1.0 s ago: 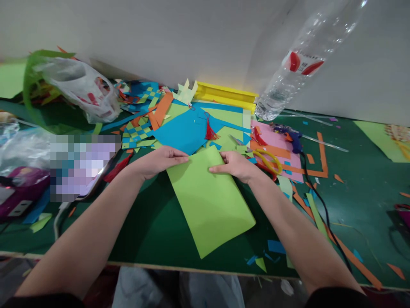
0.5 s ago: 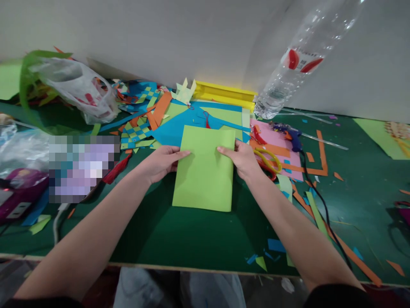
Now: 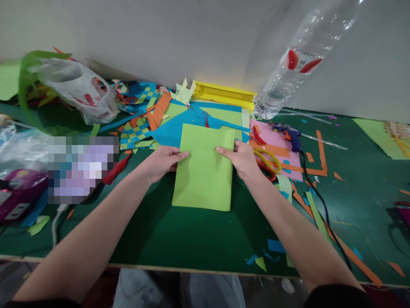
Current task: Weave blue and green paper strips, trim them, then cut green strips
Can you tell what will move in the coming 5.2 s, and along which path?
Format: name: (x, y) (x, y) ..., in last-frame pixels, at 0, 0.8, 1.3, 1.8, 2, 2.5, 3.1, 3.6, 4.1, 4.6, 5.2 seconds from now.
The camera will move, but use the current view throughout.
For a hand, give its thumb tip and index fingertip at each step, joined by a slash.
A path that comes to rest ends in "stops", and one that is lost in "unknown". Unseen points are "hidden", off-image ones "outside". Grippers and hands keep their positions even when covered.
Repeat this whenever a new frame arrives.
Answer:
light green paper sheet: (204, 167) (197, 156) (196, 152) (187, 155) (209, 126) (217, 125) (221, 129) (201, 121) (196, 116) (194, 113) (188, 111)
left hand: (191, 154)/(191, 158) (181, 145)/(181, 150) (179, 144)/(179, 148) (176, 141)/(174, 145) (182, 142)/(182, 143) (213, 164)/(201, 177) (204, 158)/(196, 176) (192, 149)/(185, 168) (184, 143)/(180, 163) (172, 135)/(170, 140) (160, 130)/(159, 136)
right hand: (215, 149)/(220, 143) (212, 150)/(214, 152) (211, 151)/(213, 154) (207, 166)/(214, 175) (213, 144)/(219, 158) (208, 154)/(208, 168) (204, 155)/(206, 168) (225, 137)/(226, 141) (233, 132)/(240, 144) (228, 136)/(228, 145) (216, 144)/(221, 153)

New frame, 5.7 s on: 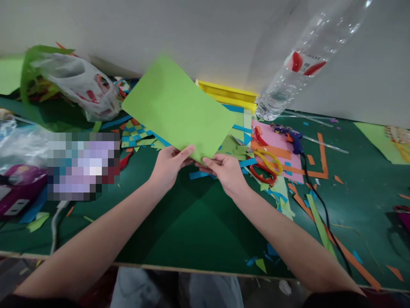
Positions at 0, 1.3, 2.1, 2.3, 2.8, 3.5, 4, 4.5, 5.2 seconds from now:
light green paper sheet: (179, 111) (192, 118) (193, 122) (197, 125) (196, 127) (195, 127) (195, 125) (204, 123) (207, 110)
left hand: (192, 144)/(191, 146) (189, 148)/(188, 147) (183, 149)/(182, 148) (185, 151)/(183, 150) (185, 151)/(183, 149) (184, 152)/(184, 148) (185, 151)/(184, 148) (192, 154)/(189, 154) (185, 150)/(183, 155)
right hand: (201, 158)/(201, 157) (226, 139)/(225, 143) (221, 147)/(223, 147) (219, 148)/(220, 151) (218, 149)/(221, 150) (218, 148)/(221, 149) (219, 147)/(220, 149) (224, 142)/(226, 142) (226, 140)/(228, 140)

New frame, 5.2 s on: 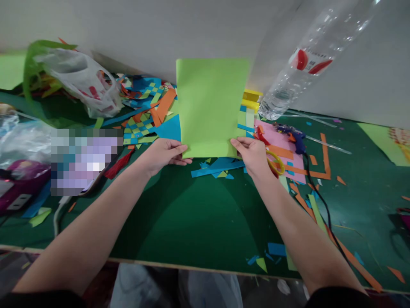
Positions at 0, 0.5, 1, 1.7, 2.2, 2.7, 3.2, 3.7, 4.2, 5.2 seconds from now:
light green paper sheet: (210, 108) (209, 114) (213, 102) (199, 115) (201, 121) (194, 136) (191, 145) (196, 147) (209, 143) (199, 156)
left hand: (187, 148)/(185, 153) (193, 152)/(187, 161) (189, 144)/(179, 150) (192, 147)/(187, 146) (176, 132)/(177, 142) (179, 135)/(179, 138) (182, 137)/(175, 130) (159, 123)/(163, 132) (169, 132)/(169, 132) (166, 167)/(170, 165)
right hand: (229, 139)/(231, 139) (229, 138)/(231, 139) (232, 136)/(233, 135) (226, 141)/(226, 141) (224, 143)/(224, 144) (219, 151)/(220, 152) (220, 156)/(222, 157) (224, 156)/(225, 157) (242, 139)/(241, 139) (213, 178)/(208, 171)

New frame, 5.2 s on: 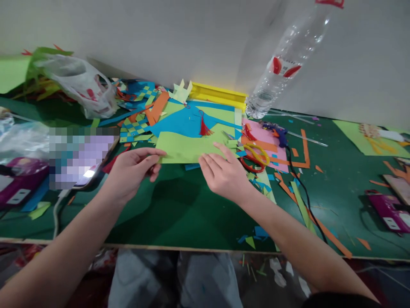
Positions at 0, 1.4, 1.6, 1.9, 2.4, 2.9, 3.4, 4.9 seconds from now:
light green paper sheet: (191, 148) (180, 180) stops
scissors with red and yellow handles: (251, 157) (251, 157) (251, 157) (251, 157) (248, 151) (263, 118) (244, 143) (243, 187)
long blue paper strip: (193, 167) (238, 125) (232, 129) (224, 136) (224, 136) (225, 101) (233, 128) (233, 128)
left hand: (161, 158)/(165, 156) (197, 210)/(201, 193) (196, 208)/(202, 192) (196, 197)/(201, 185) (202, 196)/(212, 182) (203, 197)/(211, 180) (203, 197)/(210, 178) (202, 189)/(206, 169)
right hand: (203, 166)/(199, 161) (244, 121)/(241, 119) unknown

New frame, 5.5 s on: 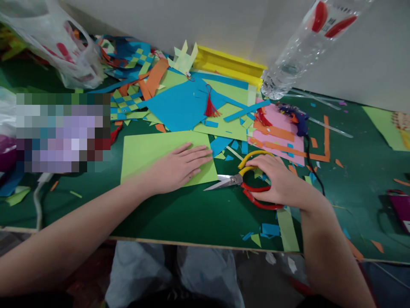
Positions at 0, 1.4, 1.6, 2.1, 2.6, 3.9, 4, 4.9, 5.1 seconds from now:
light green paper sheet: (168, 160) (184, 157) (189, 156) stops
scissors with red and yellow handles: (246, 180) (247, 179) (249, 178) (243, 178) (238, 182) (219, 188) (216, 188) (192, 192) (190, 193)
left hand: (201, 169)/(213, 160) (206, 161)/(224, 155) (213, 156)/(224, 148) (204, 155)/(217, 149) stops
right hand: (252, 190)/(245, 169) (254, 189)/(247, 170) (254, 187)/(250, 167) (249, 188)/(246, 168) (244, 192)/(241, 174) (226, 198)/(222, 178) (222, 199)/(221, 178) (199, 204)/(201, 181) (196, 205)/(198, 182)

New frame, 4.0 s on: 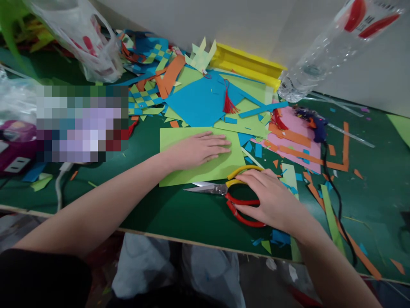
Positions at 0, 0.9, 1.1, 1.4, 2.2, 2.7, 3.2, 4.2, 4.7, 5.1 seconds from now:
light green paper sheet: (201, 155) (202, 155) (202, 155) (203, 155) (202, 155) (204, 166) (207, 163) (215, 130) (211, 127) (207, 108)
scissors with red and yellow handles: (230, 190) (206, 193) (203, 194) (203, 199) (270, 133) (275, 134) stops
left hand: (219, 156)/(231, 151) (218, 155)/(230, 151) (218, 155)/(230, 151) (218, 155)/(230, 151) (203, 141)/(205, 129) (211, 172)/(219, 146) (214, 169)/(225, 137) (191, 118)/(185, 126) (188, 110)/(188, 109) (201, 119)/(200, 115)
right hand: (235, 202)/(234, 180) (211, 205)/(213, 182) (208, 206)/(210, 183) (212, 209)/(211, 186) (267, 142)/(278, 131) (236, 158)/(235, 141) (233, 161)/(237, 143) (287, 134)/(302, 115) (255, 142)/(248, 137) (215, 145)/(222, 121)

